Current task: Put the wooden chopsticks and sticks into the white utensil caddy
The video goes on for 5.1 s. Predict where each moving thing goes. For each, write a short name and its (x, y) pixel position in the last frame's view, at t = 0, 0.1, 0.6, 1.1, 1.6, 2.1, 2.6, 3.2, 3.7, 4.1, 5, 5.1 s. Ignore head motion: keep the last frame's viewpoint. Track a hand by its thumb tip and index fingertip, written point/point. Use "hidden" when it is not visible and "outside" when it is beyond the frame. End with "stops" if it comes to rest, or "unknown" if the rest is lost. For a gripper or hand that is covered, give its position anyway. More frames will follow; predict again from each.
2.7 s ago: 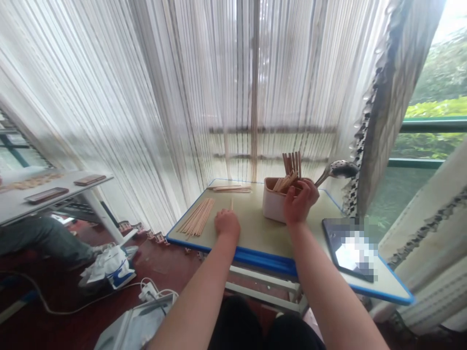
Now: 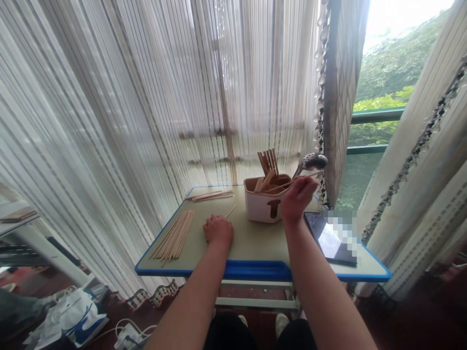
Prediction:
thin wooden stick: (292, 182) (284, 177) (286, 181) (267, 184) hidden hidden hidden hidden hidden hidden hidden hidden
thin wooden stick: (226, 217) (227, 217) (226, 216) (226, 217) (229, 207) (233, 204) (301, 182) (272, 180) (264, 180) hidden hidden hidden
left hand: (225, 221)/(221, 221) (225, 221)/(221, 221) (224, 221)/(222, 221) (224, 220)/(222, 222) (224, 212)/(223, 212) (227, 212)/(227, 210) (229, 213)/(229, 215) (229, 213)/(228, 215) (229, 215)/(228, 216) (228, 217)/(225, 215) (219, 229)/(209, 222) (213, 228)/(201, 221)
right hand: (299, 183)/(298, 174) (286, 180)/(285, 177) (301, 179)/(299, 177) (268, 181)/(267, 178) (263, 190)/(263, 183) (240, 197)/(238, 199) (320, 187)/(311, 188) (263, 185)/(262, 187) (262, 186)/(261, 185) (269, 189)/(272, 183) (253, 222)/(252, 218) (251, 223)/(249, 220)

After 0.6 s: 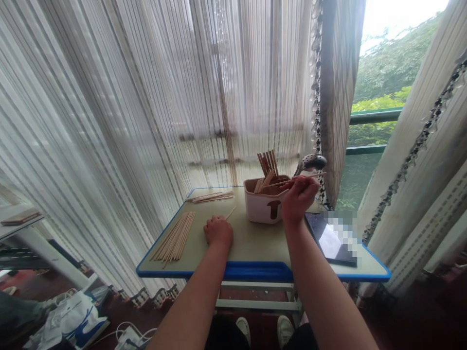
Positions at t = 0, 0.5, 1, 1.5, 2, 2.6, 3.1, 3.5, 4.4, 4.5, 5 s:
thin wooden stick: (286, 182) (267, 185) hidden hidden hidden hidden hidden hidden hidden hidden hidden
thin wooden stick: (227, 217) (226, 218) (230, 208) (233, 205) (301, 183) (272, 181) (264, 181) hidden hidden hidden hidden
left hand: (225, 222)/(222, 222) (225, 221)/(222, 223) (225, 213)/(224, 213) (227, 213)/(228, 211) (229, 214)/(230, 216) (229, 214)/(229, 216) (229, 216)/(228, 217) (229, 218)/(225, 216) (220, 230)/(209, 223) (214, 229)/(202, 222) (202, 232)/(202, 230)
right hand: (300, 179)/(299, 178) (268, 182)/(267, 179) (263, 191)/(263, 184) (240, 198)/(238, 200) (320, 188)/(310, 189) (263, 186)/(262, 187) (262, 187)/(261, 186) (269, 190)/(272, 184) (254, 223)/(252, 219) (251, 224)/(250, 221) (248, 226)/(247, 224)

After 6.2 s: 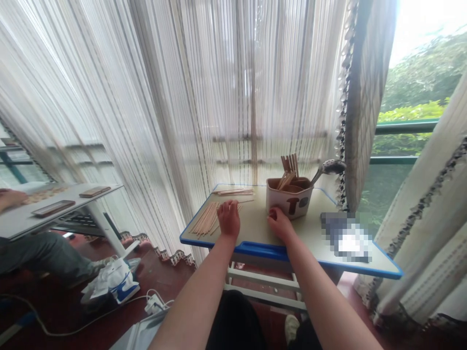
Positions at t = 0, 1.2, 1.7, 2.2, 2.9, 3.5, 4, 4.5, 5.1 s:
thin wooden stick: (236, 203) (258, 171) (274, 180) (276, 186) (273, 185) hidden hidden hidden hidden
thin wooden stick: hidden (231, 221) (231, 221) (231, 221) (231, 221) (231, 221) (236, 203) (250, 195) (253, 195)
left hand: (237, 206)/(238, 203) (260, 174)/(260, 173) (275, 183)/(275, 181) (277, 187)/(279, 188) (274, 189)/(274, 181) (235, 209)/(235, 210) (240, 200)/(239, 201) (256, 196)/(256, 194) (257, 198)/(258, 197)
right hand: (270, 217)/(269, 212) (293, 209)/(294, 212) unknown

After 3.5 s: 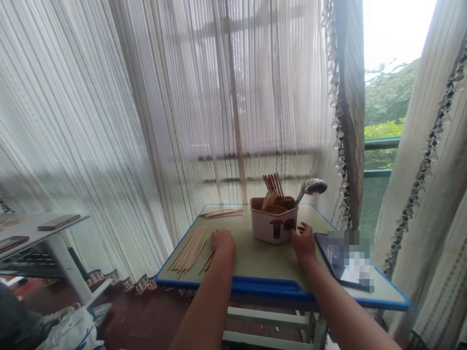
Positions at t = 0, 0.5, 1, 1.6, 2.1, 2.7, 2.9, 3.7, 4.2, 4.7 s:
thin wooden stick: (209, 262) (223, 230) (237, 220) (240, 220) (253, 185) (262, 196) (265, 197) (267, 195) (270, 196) hidden
left hand: (224, 234)/(224, 235) (228, 224)/(227, 225) (244, 219)/(245, 216) (246, 221)/(247, 220) (240, 181)/(239, 179) (261, 200)/(259, 193) (262, 202)/(264, 199) (267, 204)/(267, 200) (271, 206)/(266, 198) (247, 209)/(245, 207)

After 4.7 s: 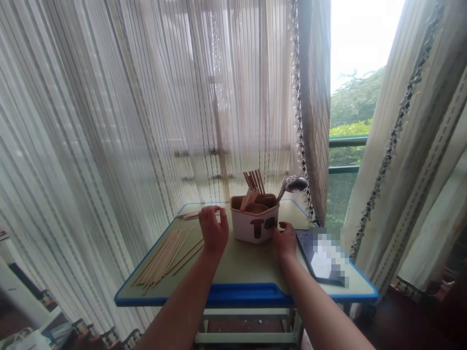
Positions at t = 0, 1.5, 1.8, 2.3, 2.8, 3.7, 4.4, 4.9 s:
thin wooden stick: (188, 260) (210, 186) (235, 197) (243, 200) stops
left hand: (223, 211)/(222, 208) (203, 185)/(201, 181) (234, 194)/(234, 192) (242, 206)/(249, 205) (244, 205)/(246, 204) (242, 206)/(241, 205) (244, 206)/(246, 204) (243, 204)/(244, 201)

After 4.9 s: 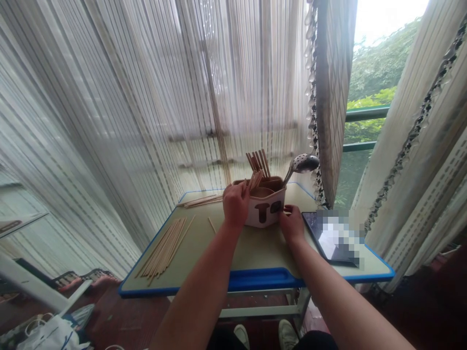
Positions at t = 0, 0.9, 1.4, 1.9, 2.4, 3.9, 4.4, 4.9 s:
thin wooden stick: (213, 227) (213, 227) (213, 227) (217, 216) (220, 205) (250, 179) (241, 175) (252, 188)
left hand: (248, 188)/(249, 186) (251, 188)/(252, 184) (224, 194)/(217, 193) unknown

